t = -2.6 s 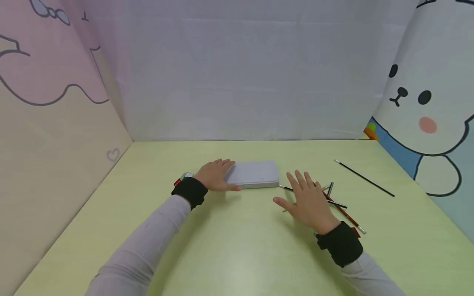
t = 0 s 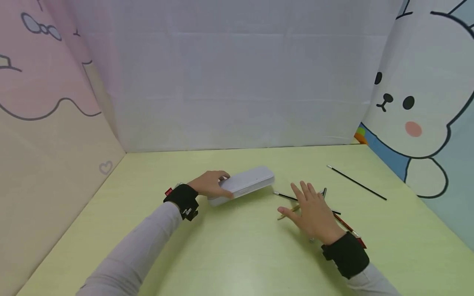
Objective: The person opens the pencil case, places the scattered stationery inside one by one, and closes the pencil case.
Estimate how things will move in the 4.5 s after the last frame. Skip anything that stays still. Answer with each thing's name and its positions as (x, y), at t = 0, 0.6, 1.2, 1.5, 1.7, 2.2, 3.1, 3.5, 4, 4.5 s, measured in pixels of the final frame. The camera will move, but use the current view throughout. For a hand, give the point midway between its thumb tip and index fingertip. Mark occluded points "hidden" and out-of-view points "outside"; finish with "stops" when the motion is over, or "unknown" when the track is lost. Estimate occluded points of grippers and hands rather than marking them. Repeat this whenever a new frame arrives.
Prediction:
white plastic pencil case: (242, 185) (254, 183) (258, 176) (257, 175) (258, 177) (262, 181) (269, 193) (268, 195) (267, 199) (264, 202)
left hand: (231, 186) (243, 187) (248, 185) (249, 184) (250, 187) (253, 190) (261, 203) (261, 204) (260, 209) (257, 211)

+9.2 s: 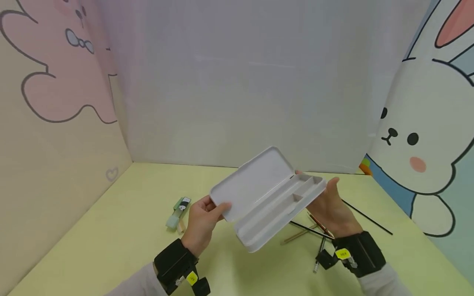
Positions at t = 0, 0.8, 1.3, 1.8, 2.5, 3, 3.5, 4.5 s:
white plastic pencil case: (267, 198) (263, 214) (257, 212) (251, 211) stops
left hand: (227, 200) (226, 195) (226, 192) (224, 189) (224, 190) (222, 195) (220, 192) (217, 185)
right hand: (312, 172) (288, 182) (285, 188) (278, 189) (275, 191) (273, 191) (276, 193) (347, 200)

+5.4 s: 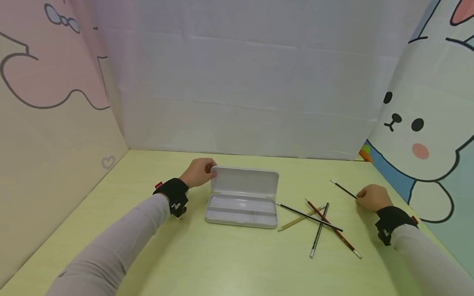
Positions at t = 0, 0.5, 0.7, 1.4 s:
black pencil with white eraser: (355, 197) (351, 196) (340, 193) (305, 198)
right hand: (357, 199) (349, 197) (340, 195) (306, 190)

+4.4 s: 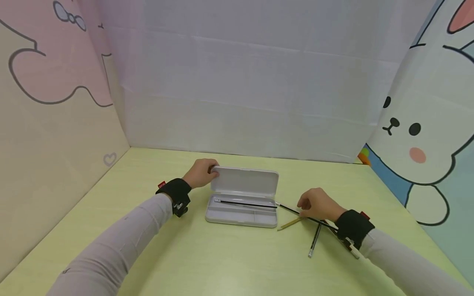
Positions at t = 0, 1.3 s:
black pencil with white eraser: (308, 217) (306, 207)

